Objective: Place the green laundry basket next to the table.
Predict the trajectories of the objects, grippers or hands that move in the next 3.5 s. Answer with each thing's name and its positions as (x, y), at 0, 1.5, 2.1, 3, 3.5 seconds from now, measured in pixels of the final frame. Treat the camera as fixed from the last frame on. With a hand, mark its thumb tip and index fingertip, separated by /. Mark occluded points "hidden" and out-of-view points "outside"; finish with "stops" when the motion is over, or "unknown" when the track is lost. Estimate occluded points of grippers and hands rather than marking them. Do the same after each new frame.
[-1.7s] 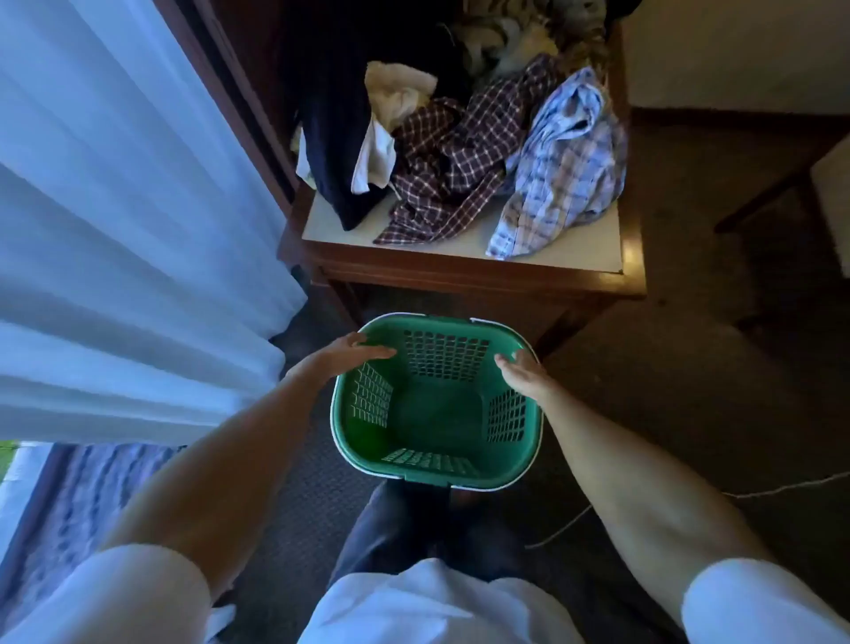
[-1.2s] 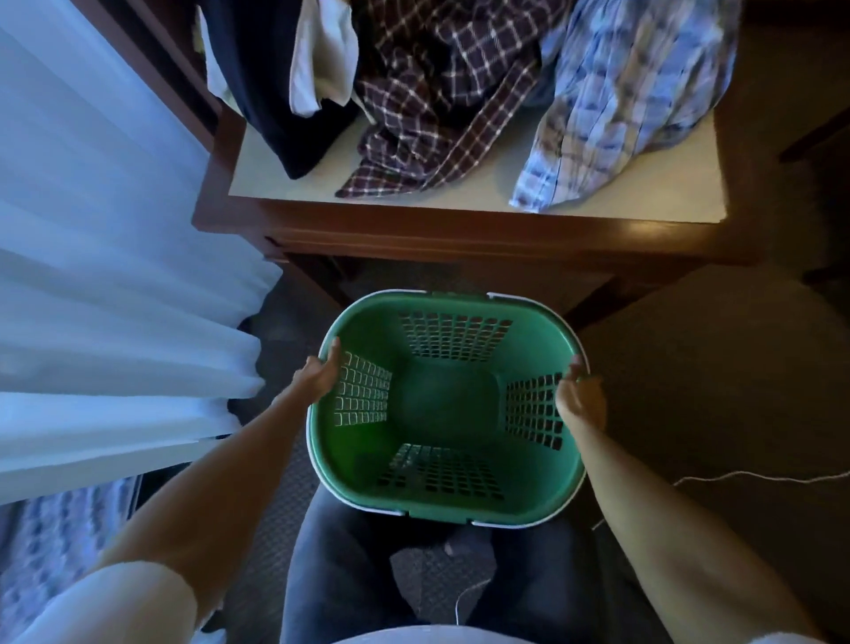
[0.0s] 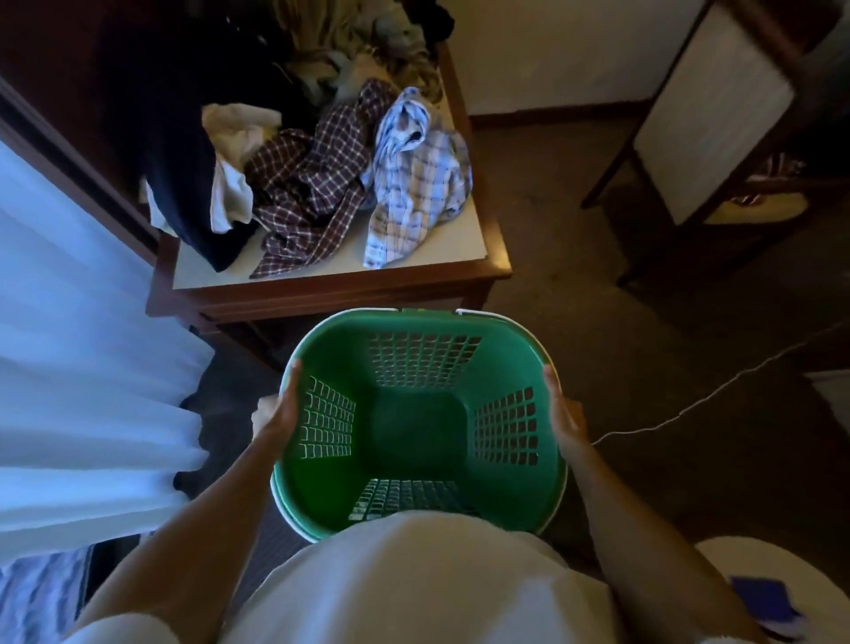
green laundry basket: (420, 422) (645, 168) (599, 56) (519, 82) (520, 71)
left hand: (287, 368)/(297, 407) (553, 130)/(519, 181) (517, 33)/(495, 87) (460, 60)/(450, 104) (462, 59)/(446, 75)
right hand: (546, 367)/(534, 402) (743, 118)/(729, 168) (661, 6)/(651, 50) (565, 51)/(571, 78) (563, 46)/(580, 58)

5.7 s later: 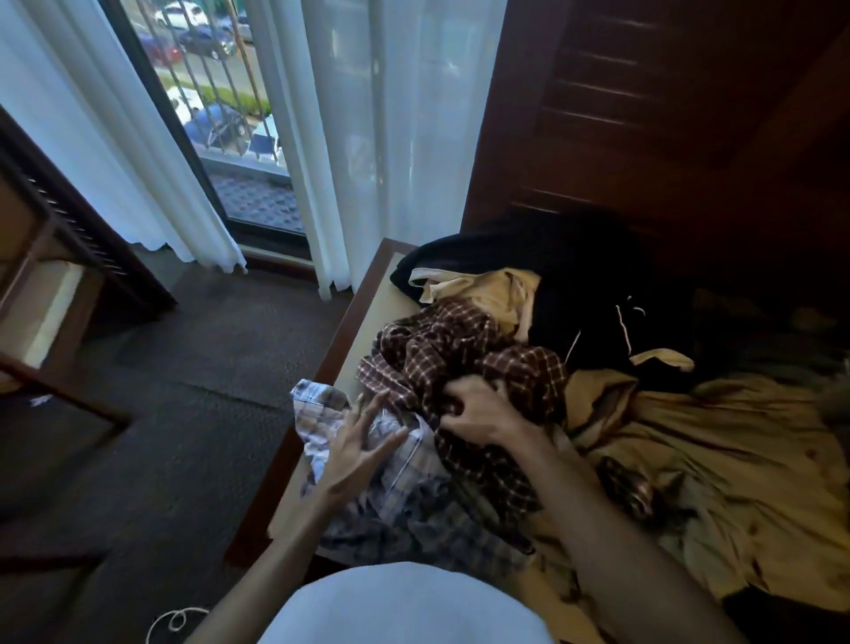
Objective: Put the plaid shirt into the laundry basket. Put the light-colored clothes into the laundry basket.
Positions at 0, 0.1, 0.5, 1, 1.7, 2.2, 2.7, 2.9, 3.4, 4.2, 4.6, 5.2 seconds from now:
light blue plaid shirt: (392, 491) (392, 491) (392, 499) (344, 451) (370, 457) (355, 431) (477, 437) (592, 525) outside outside outside outside
brown plaid shirt: (458, 385) (458, 385) (454, 399) (554, 459) (521, 447) (523, 457) (683, 599) outside outside outside hidden hidden
right hand: (444, 418)/(444, 387) (448, 366)/(456, 328) (413, 402)/(432, 400) (502, 403)/(537, 394) (438, 365)/(449, 390) (461, 371)/(472, 400) (736, 472)/(710, 529) outside unknown

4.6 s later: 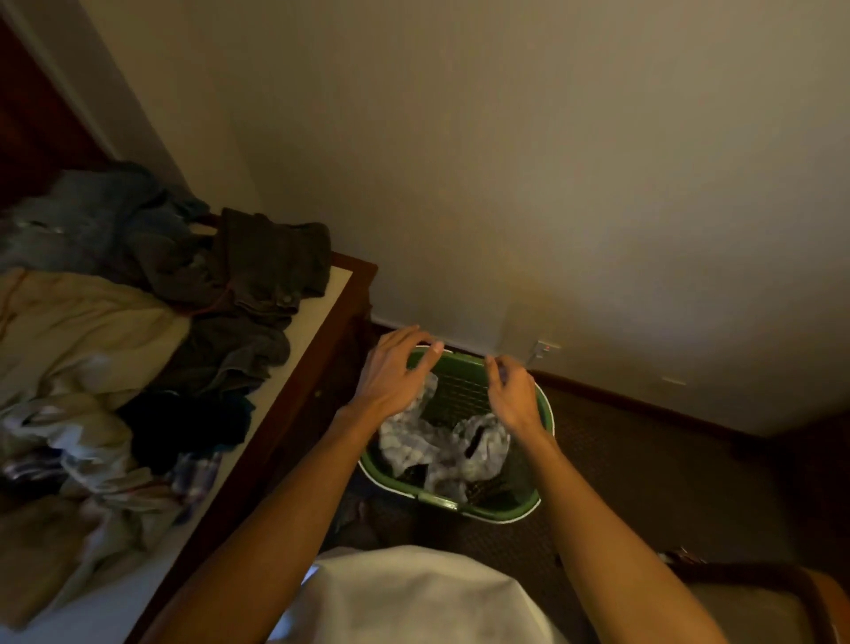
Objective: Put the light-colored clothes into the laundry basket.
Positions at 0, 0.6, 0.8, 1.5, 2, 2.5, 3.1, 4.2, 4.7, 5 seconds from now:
white garment: outside outside outside outside outside outside outside outside (5, 570) outside
left hand: (439, 343)/(435, 343) (130, 429)/(148, 423) outside outside outside outside outside outside outside outside
right hand: (489, 357)/(484, 369) (188, 416)/(206, 431) (2, 504)/(18, 508) outside outside outside outside outside outside outside

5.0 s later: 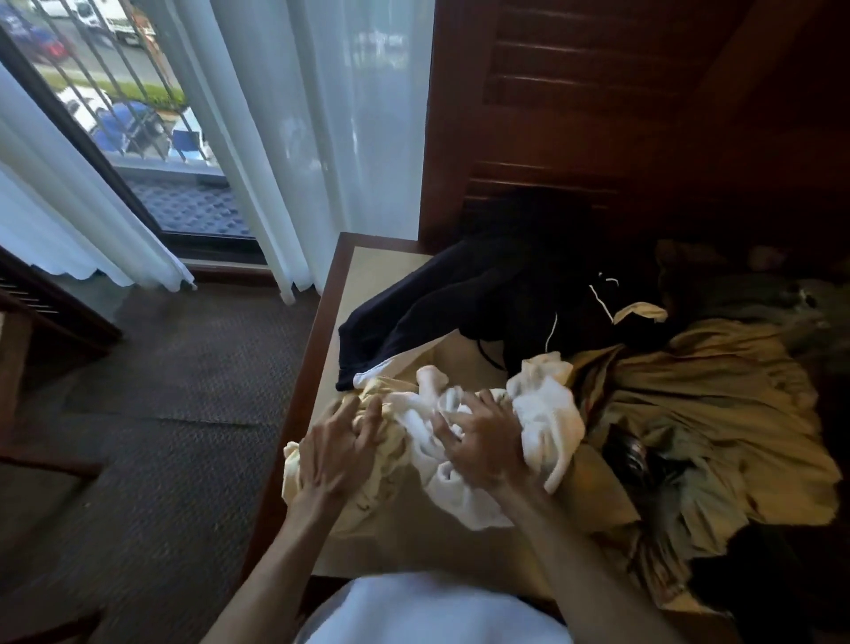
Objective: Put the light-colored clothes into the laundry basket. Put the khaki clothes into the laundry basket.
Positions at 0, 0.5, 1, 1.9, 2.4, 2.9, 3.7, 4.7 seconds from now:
white garment: (498, 438) (632, 493) outside outside stops
pale yellow garment: (348, 451) (448, 436) (732, 601) outside outside stops
khaki trousers: (717, 425) (717, 425) (717, 425) (717, 425) (717, 425) (668, 441) (531, 440) (448, 436)
purple plaid garment: hidden hidden hidden (709, 628) (709, 628) hidden hidden (576, 469)
left hand: (375, 399)/(369, 409) (531, 431)/(507, 431) outside outside outside (669, 494)/(651, 442) (515, 391)/(508, 378) (512, 417)/(484, 390)
right hand: (439, 414)/(446, 428) (687, 485)/(663, 496) outside outside outside (769, 484)/(828, 478) (581, 436)/(573, 431) (546, 420)/(527, 437)

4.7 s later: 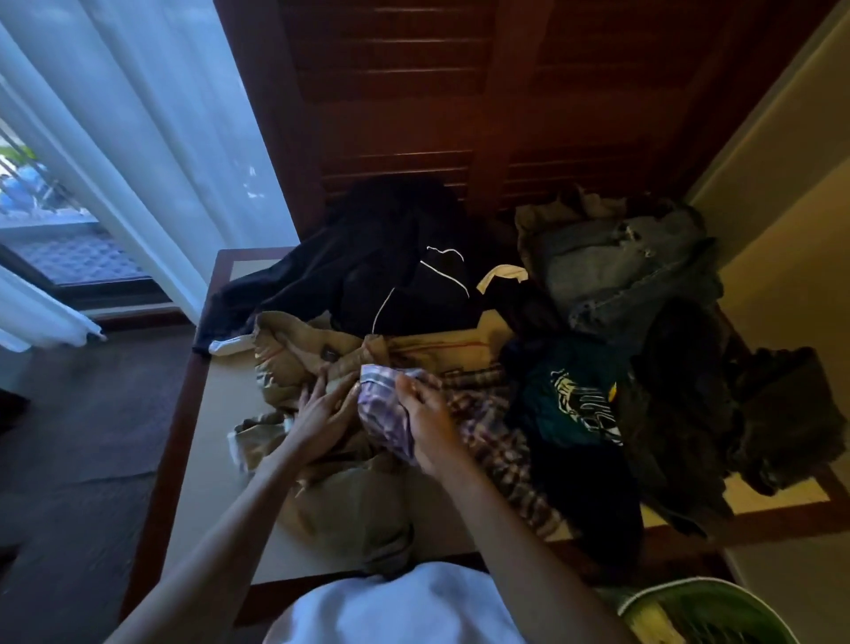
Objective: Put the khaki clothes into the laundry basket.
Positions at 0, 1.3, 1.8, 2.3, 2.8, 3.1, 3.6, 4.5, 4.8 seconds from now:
khaki trousers: (339, 425) (335, 431) (329, 454) (331, 494) outside outside outside outside outside
purple plaid garment: (445, 425) (460, 423) (457, 454) (506, 506) outside outside outside hidden hidden
left hand: (366, 388)/(355, 371) (409, 423)/(394, 390) (385, 403)/(363, 413) (411, 409)/(376, 435) outside outside unknown
right hand: (388, 381)/(378, 402) (416, 435)/(420, 414) (408, 394)/(423, 423) (463, 405)/(464, 451) outside outside outside outside outside

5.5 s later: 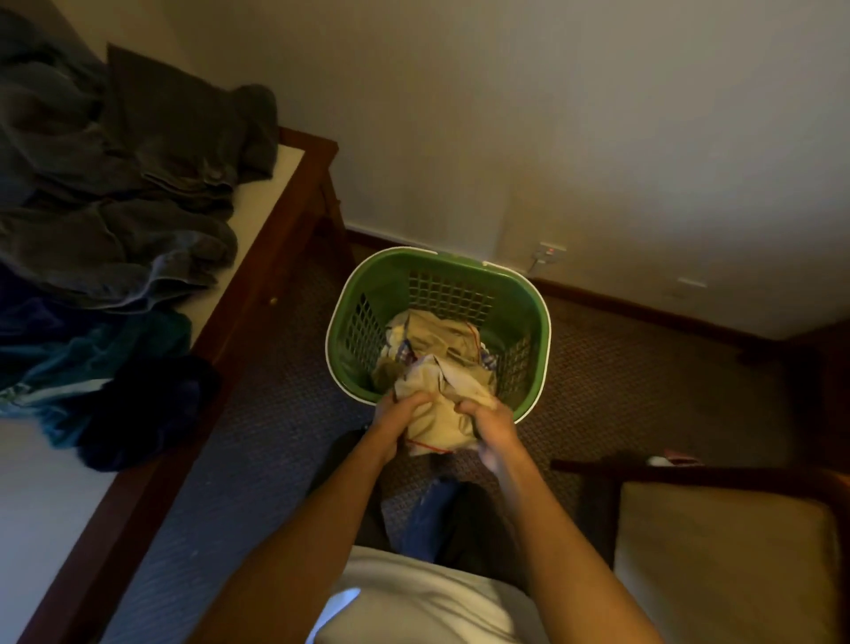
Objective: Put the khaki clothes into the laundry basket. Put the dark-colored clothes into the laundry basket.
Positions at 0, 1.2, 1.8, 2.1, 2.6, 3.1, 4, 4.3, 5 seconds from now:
khaki trousers: (438, 382) (403, 332) stops
dark teal printed shirt: (100, 378) (100, 378) outside outside outside outside outside outside (142, 365)
indigo garment with yellow patch: (40, 316) (40, 316) outside outside outside outside (18, 419) outside (292, 374)
left hand: (435, 395)/(414, 387) (178, 305)/(136, 281) outside outside outside outside outside outside (60, 278)/(106, 280)
right hand: (454, 414)/(455, 392) (223, 306)/(241, 286) outside outside outside outside outside outside (152, 268)/(205, 329)

